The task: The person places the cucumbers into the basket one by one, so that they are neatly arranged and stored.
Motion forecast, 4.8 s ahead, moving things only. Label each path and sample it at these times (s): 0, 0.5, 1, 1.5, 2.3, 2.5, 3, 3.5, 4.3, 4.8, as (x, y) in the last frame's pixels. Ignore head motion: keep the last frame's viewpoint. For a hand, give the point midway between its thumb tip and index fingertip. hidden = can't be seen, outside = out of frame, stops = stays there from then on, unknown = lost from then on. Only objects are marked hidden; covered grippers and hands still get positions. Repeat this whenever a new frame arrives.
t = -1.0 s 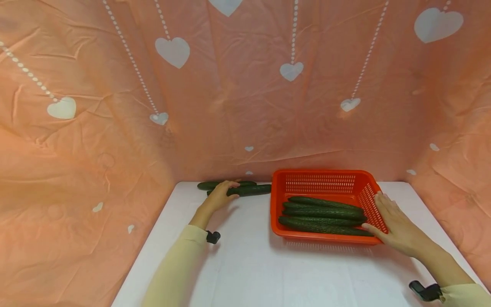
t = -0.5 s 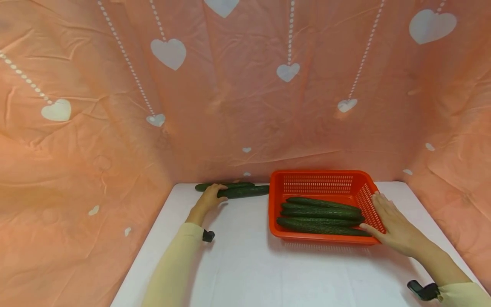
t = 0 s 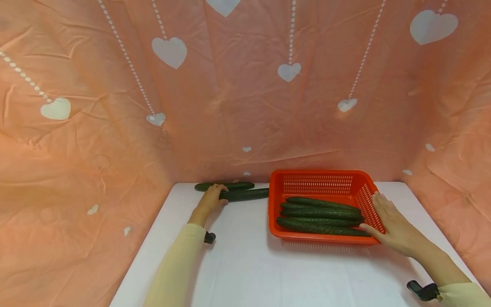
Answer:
long dark green cucumber: (238, 195) (235, 196) (229, 187) (248, 179) (296, 179) (305, 180) (312, 182) (319, 179) (317, 194) (317, 194)
left hand: (225, 197) (223, 198) (216, 190) (231, 181) (281, 178) (290, 179) (297, 178) (306, 177) (302, 175) (275, 174)

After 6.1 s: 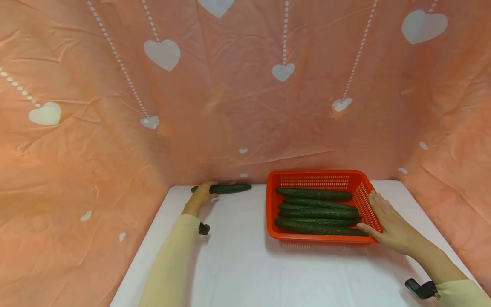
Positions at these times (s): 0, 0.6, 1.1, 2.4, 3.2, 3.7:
shorter dark green cucumber: (222, 188) (222, 190) (221, 192) (259, 188) (308, 199) (326, 210)
left hand: (215, 189) (212, 191) (213, 193) (244, 191) (292, 202) (308, 210)

